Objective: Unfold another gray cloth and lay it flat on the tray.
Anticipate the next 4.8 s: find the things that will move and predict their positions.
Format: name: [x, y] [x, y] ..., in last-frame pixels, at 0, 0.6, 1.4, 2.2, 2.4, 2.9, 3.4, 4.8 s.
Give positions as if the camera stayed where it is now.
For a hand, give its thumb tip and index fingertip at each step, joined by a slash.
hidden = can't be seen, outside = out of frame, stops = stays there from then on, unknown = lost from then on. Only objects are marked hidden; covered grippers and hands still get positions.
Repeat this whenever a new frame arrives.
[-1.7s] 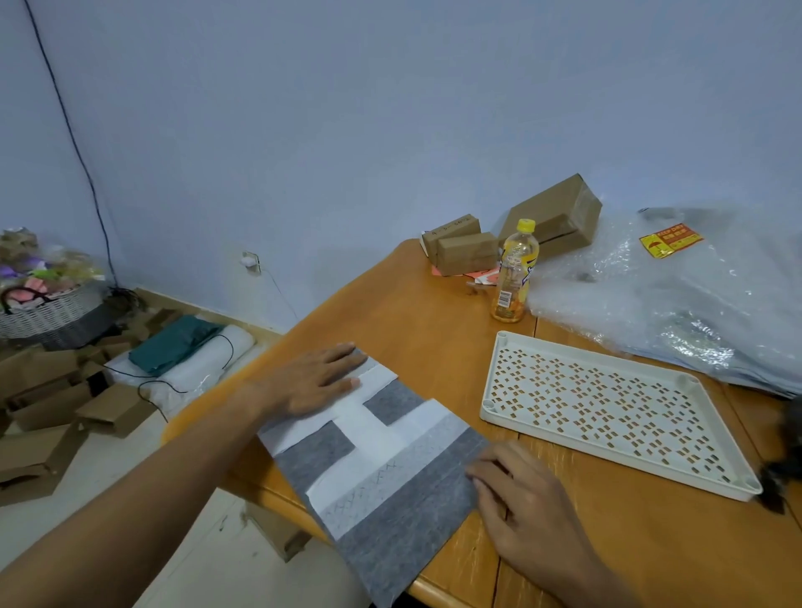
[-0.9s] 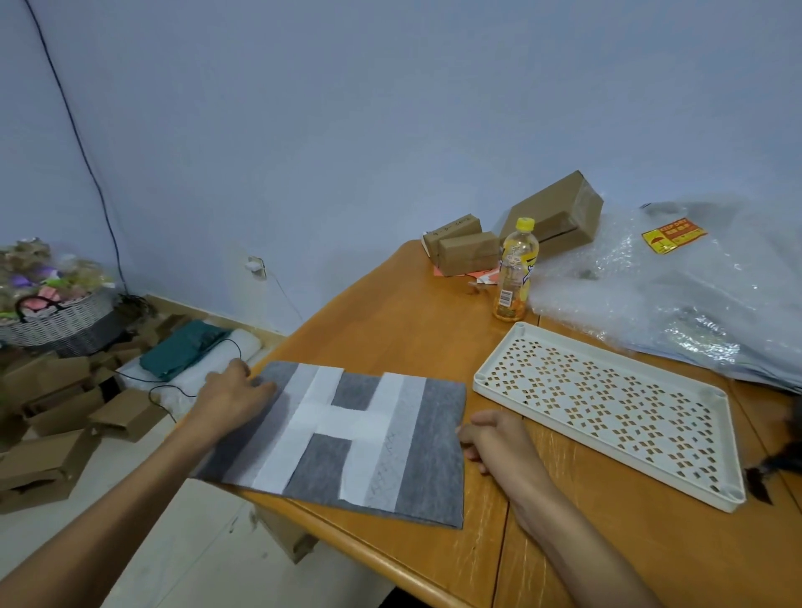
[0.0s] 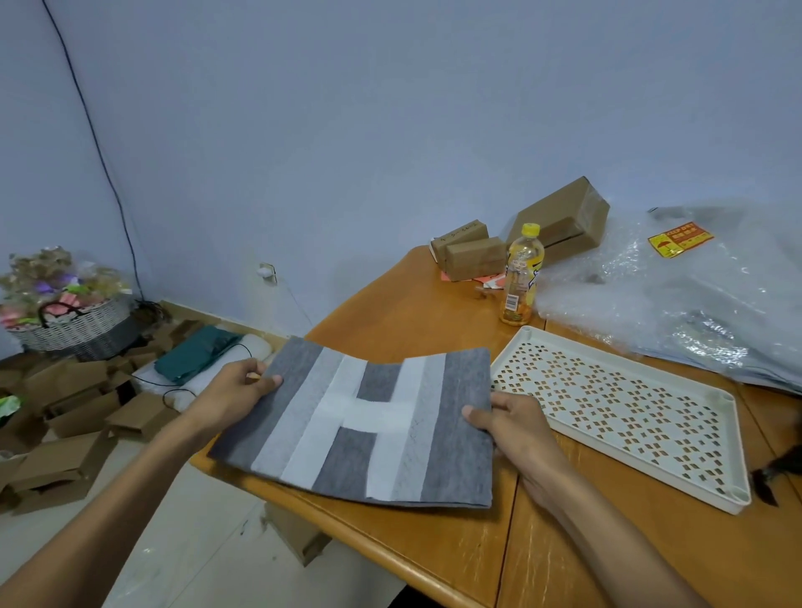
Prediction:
gray cloth with white H pattern: [363, 424] [587, 424] [602, 486] [606, 434] [622, 351] [589, 454] [588, 461] [592, 452]
left hand: [282, 373]/[273, 388] [490, 353]/[482, 365] [490, 412]/[474, 426] [482, 370]/[483, 377] [498, 308]/[507, 312] [443, 394]/[466, 402] [472, 403]/[459, 412] [477, 385]/[461, 406]
right hand: [466, 407]/[463, 401] [730, 455]/[723, 468] [767, 504]/[777, 548] [774, 461]/[779, 471] [786, 383]/[784, 383] [788, 512]/[755, 495] [748, 485]/[760, 509] [760, 473]/[759, 493]

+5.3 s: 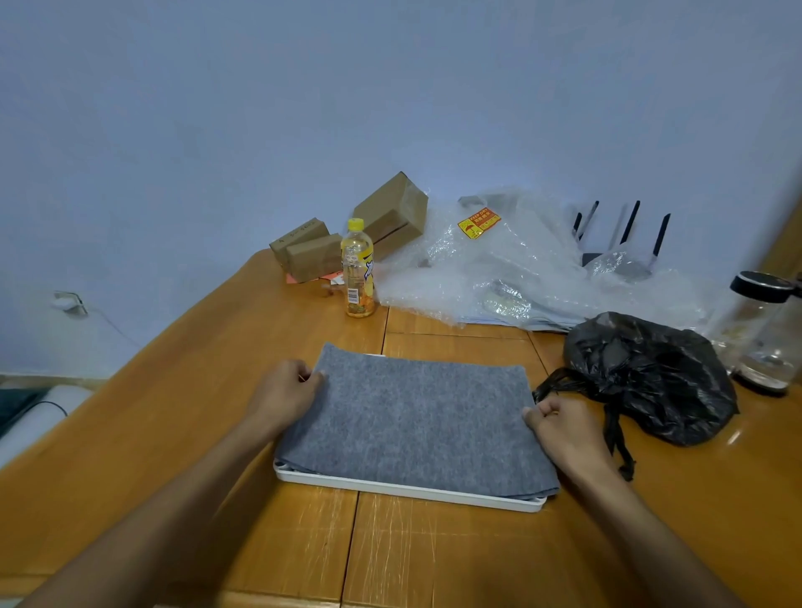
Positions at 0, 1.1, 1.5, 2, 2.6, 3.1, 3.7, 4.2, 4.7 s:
left hand: [319, 368]/[307, 393] [312, 367]/[309, 383] [314, 373]/[309, 387] [380, 396]/[373, 349] [394, 408]/[374, 361] [393, 417]/[372, 367] [394, 417]/[371, 370] [418, 434]/[419, 387] [403, 440]/[394, 389]
right hand: [524, 408]/[532, 434] [527, 407]/[534, 432] [522, 413]/[532, 433] [455, 395]/[474, 351] [434, 416]/[454, 373] [435, 421]/[453, 376] [438, 420]/[450, 377] [421, 425]/[425, 381] [436, 427]/[444, 382]

